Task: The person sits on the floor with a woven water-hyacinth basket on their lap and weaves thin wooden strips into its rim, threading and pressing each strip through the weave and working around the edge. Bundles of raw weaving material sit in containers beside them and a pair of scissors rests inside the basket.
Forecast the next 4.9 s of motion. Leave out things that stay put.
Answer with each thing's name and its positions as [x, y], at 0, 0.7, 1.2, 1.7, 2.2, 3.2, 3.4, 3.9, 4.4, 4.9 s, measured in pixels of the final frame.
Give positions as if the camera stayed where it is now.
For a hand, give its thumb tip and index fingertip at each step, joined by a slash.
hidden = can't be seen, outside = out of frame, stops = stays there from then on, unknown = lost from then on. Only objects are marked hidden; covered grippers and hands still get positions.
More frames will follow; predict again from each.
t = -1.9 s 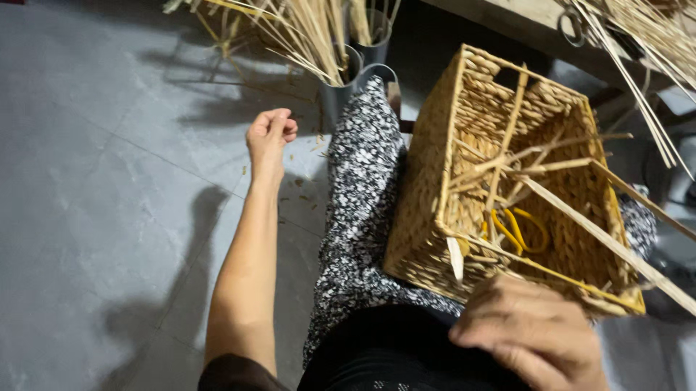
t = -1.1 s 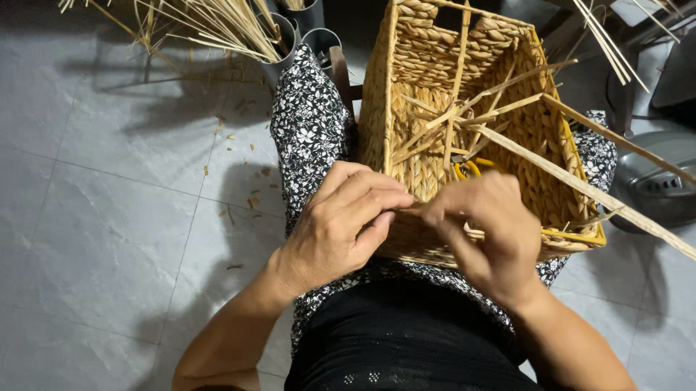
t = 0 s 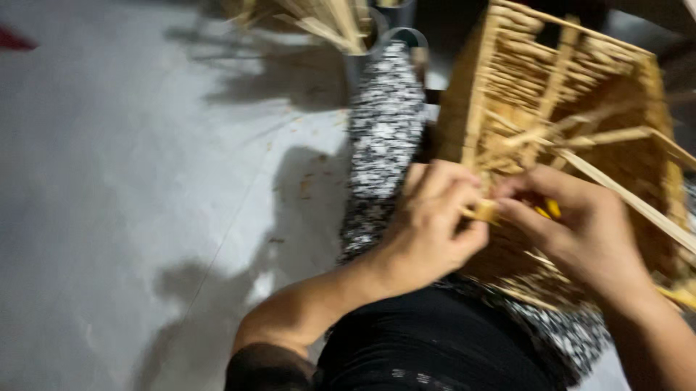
woven water-hyacinth basket: [560, 163] [512, 155] [564, 158] [599, 170] [554, 166] [612, 178] [583, 169] [611, 179] stops
long pale flat weaving strip: [631, 198] [631, 198] [631, 198] [631, 198] [631, 198] [631, 198] [631, 198] outside outside outside
left hand: [479, 221]/[473, 205] [493, 224]/[479, 212] [492, 210]/[477, 209] [454, 211]/[455, 205] [414, 176]/[417, 170] [486, 223]/[496, 218] [487, 225]/[489, 219] [507, 229]/[523, 199] [630, 268]/[653, 254] [605, 200]/[600, 195]
right hand: [505, 210]/[500, 195] [526, 214]/[518, 198] [514, 238]/[524, 213] [501, 249]/[509, 234] [494, 252]/[492, 235] [523, 245]/[533, 237] [664, 223]/[676, 208] outside outside outside

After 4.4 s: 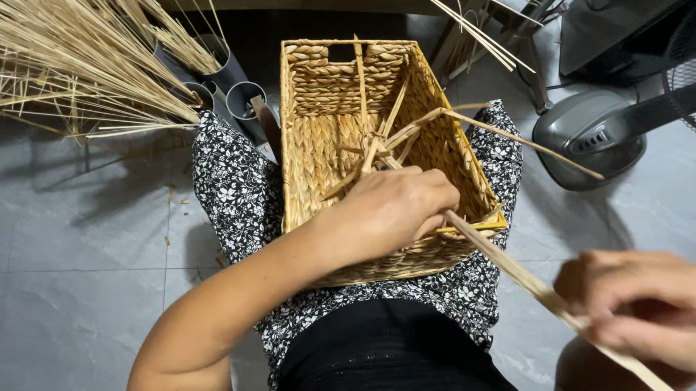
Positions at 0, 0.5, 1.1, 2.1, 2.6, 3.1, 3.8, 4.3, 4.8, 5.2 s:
long pale flat weaving strip: [522, 277] [562, 241] [491, 167] [515, 233] [599, 322] [503, 251] [415, 254] [400, 240] [400, 239] [406, 238]
left hand: [441, 220]/[449, 202] [397, 178]/[396, 174] [298, 135]/[297, 130] [342, 261]/[339, 255] [312, 255]/[310, 245] [318, 242]/[320, 233] [324, 249]/[323, 238] [319, 242]/[313, 235] [324, 240]/[318, 235] [323, 246]/[316, 235]
right hand: [598, 325]/[588, 319] outside [665, 212]/[649, 216] [615, 200]/[612, 198] [607, 209]/[605, 201] [491, 254]/[489, 239] [396, 252]/[391, 236] [396, 242]/[391, 233] [388, 246]/[384, 236] [333, 242]/[338, 236]

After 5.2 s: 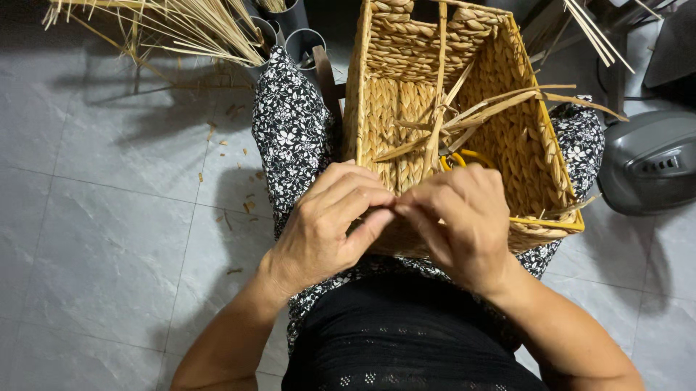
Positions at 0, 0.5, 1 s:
left hand: [389, 209]/[386, 196] [391, 200]/[384, 194] [380, 192]/[378, 193]
right hand: [397, 207]/[407, 202] [476, 232]/[490, 201] [480, 215]/[491, 216]

